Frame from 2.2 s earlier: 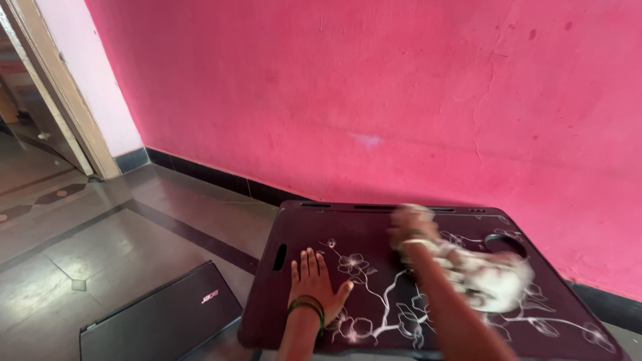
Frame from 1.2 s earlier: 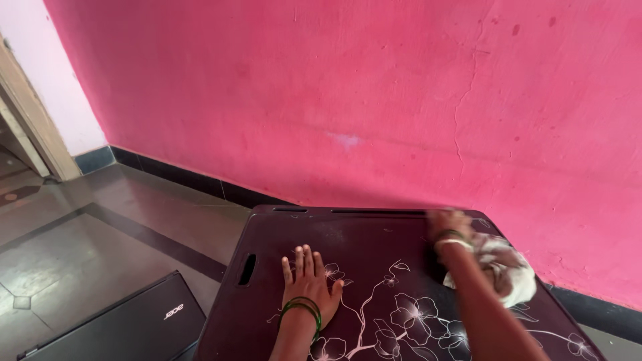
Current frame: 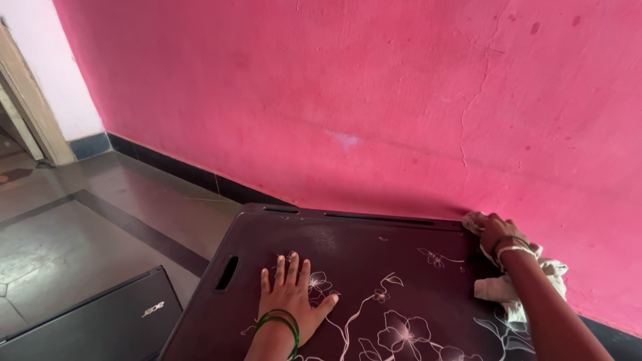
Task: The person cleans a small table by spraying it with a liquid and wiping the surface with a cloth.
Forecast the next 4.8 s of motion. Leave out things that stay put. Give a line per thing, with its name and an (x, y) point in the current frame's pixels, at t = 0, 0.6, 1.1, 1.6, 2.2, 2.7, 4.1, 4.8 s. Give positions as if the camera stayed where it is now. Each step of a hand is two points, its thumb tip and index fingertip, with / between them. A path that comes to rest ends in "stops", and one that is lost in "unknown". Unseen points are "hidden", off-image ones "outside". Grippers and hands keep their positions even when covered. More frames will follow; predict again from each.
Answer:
stained white cloth: (522, 281) (574, 345) (521, 301) (431, 279) (495, 294) (497, 278) (495, 306) (492, 284)
left hand: (336, 296)/(305, 261) (346, 294)/(300, 259) (350, 300)/(302, 263) (351, 296)/(299, 257) (351, 296)/(298, 263) (349, 298)/(294, 263) (345, 307)/(292, 268) (348, 304)/(309, 261)
right hand: (488, 238)/(473, 219) (513, 277)/(502, 263) (438, 254)/(424, 236) (338, 250)/(327, 236) (476, 236)/(476, 227) (439, 229)/(428, 212) (476, 239)/(474, 227) (409, 234)/(411, 219)

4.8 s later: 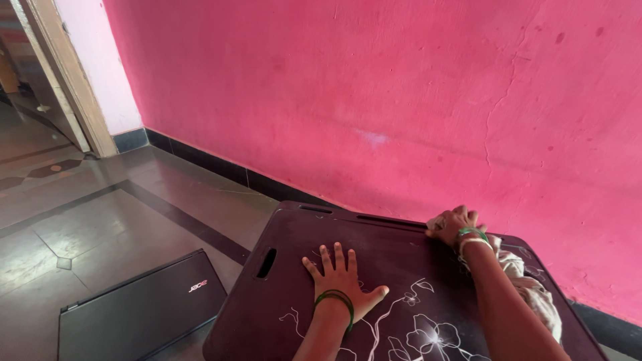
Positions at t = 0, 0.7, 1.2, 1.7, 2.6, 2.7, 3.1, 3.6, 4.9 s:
stained white cloth: (522, 286) (483, 268) (490, 275) (538, 288) (527, 287) (557, 299) (483, 278) (421, 249) (367, 235)
left hand: (385, 292)/(347, 251) (385, 292)/(344, 252) (385, 293)/(345, 251) (385, 292)/(344, 251) (365, 299)/(339, 257) (352, 300)/(333, 258) (344, 298)/(318, 256) (348, 294)/(310, 250) (352, 296)/(315, 249)
right hand: (439, 234)/(441, 220) (403, 227)/(391, 220) (409, 233)/(397, 229) (465, 246)/(442, 234) (454, 247)/(441, 235) (496, 257)/(489, 247) (393, 230)/(394, 222) (353, 217)/(347, 208) (298, 223)/(277, 216)

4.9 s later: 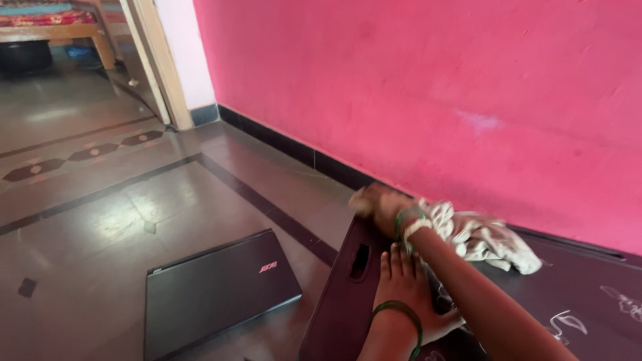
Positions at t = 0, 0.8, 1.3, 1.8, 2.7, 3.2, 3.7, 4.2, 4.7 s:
stained white cloth: (476, 239) (587, 286) (544, 261) (504, 251) (475, 240) (478, 239) (627, 297) (492, 243) outside
left hand: (467, 315)/(412, 249) (417, 296)/(345, 245) (423, 310)/(347, 246) (421, 306)/(340, 242) (420, 310)/(348, 251) (423, 314)/(350, 249) (409, 312)/(344, 254) (418, 310)/(347, 251) (412, 315)/(350, 254)
right hand: (388, 215)/(362, 203) (456, 229)/(451, 216) (426, 236)/(405, 221) (402, 225)/(382, 216) (382, 210)/(371, 201) (379, 217)/(360, 206) (494, 240)/(472, 229) (400, 209)/(384, 203) (623, 277)/(589, 251)

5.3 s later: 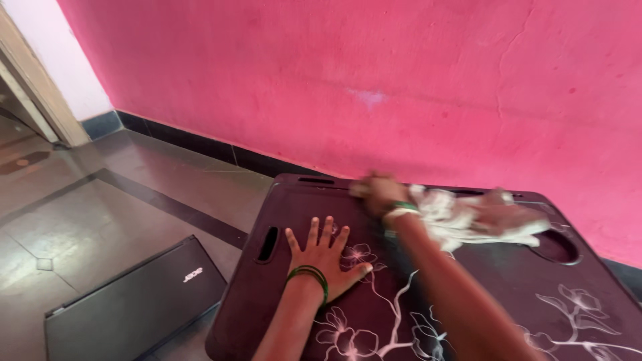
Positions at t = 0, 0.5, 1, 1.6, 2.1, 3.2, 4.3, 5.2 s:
stained white cloth: (471, 219) (505, 220) (638, 259) outside (623, 250) (566, 207) outside outside
left hand: (370, 267)/(343, 225) (370, 269)/(340, 228) (367, 266)/(337, 224) (469, 283)/(436, 240) (464, 282)/(430, 241) (462, 285)/(429, 239) outside/(375, 356) outside/(504, 317)
right hand: (373, 196)/(359, 185) (418, 202)/(389, 192) (576, 222)/(560, 210) outside/(640, 289) (587, 219)/(571, 203) (581, 211)/(563, 198) (640, 303)/(614, 274) outside/(621, 277)

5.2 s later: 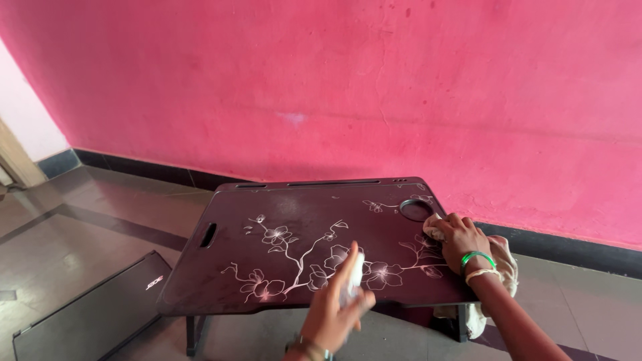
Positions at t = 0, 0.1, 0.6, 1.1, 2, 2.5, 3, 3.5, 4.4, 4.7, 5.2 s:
stained white cloth: (494, 271) (496, 276) (479, 299) (484, 301) (503, 289) (488, 248) (446, 221) (447, 207) (478, 270) (480, 291) (438, 220)
small clear spray bottle: (353, 278) (355, 255) (419, 191) (409, 185) (393, 175) (338, 202) (343, 200) (342, 203) (342, 196) (345, 198) (350, 197)
left hand: (371, 298)/(351, 251) (371, 269)/(354, 225) (400, 210)/(418, 179) (398, 175)/(412, 157) (387, 190)/(394, 162) (348, 217)/(334, 191) (353, 216)/(343, 197) (353, 220)/(342, 199) (353, 213)/(337, 194) (356, 216)/(341, 200) (361, 217)/(341, 204)
right hand: (450, 241)/(440, 223) (457, 238)/(451, 221) (463, 232)/(466, 226) (469, 228)/(467, 224) (465, 236)/(467, 226) (437, 234)/(424, 220) (392, 196)/(388, 182) (411, 189)/(408, 182) (462, 234)/(443, 223) (456, 233)/(442, 222) (420, 185)/(411, 176)

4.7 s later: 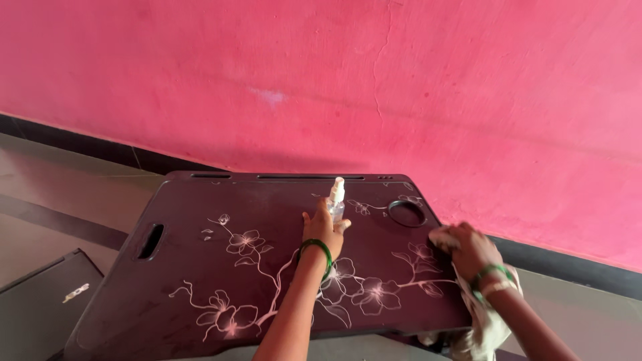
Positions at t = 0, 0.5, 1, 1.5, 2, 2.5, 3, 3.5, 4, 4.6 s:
stained white cloth: (483, 316) (434, 228) (500, 327) (438, 247) (484, 297) (498, 354) outside (446, 349) outside outside
small clear spray bottle: (336, 202) (342, 203) (348, 200) (346, 205) (346, 203) (352, 198) (350, 199) (349, 194) (327, 209) (224, 221)
left hand: (346, 223)/(329, 203) (353, 225)/(329, 207) (359, 223)/(331, 202) (354, 230)/(327, 206) (354, 226)/(329, 203) (359, 225)/(333, 204) (358, 224)/(331, 202) (355, 221)/(330, 202) (337, 236)/(313, 215) (239, 251)/(216, 226)
right hand: (459, 247)/(442, 232) (417, 187)/(407, 177) (486, 271)/(459, 251) (421, 200)/(414, 191) (458, 237)/(431, 224) (434, 320)/(404, 294) (483, 322)/(437, 299) (381, 325)/(363, 304) (491, 336)/(462, 306) (319, 346)/(291, 326)

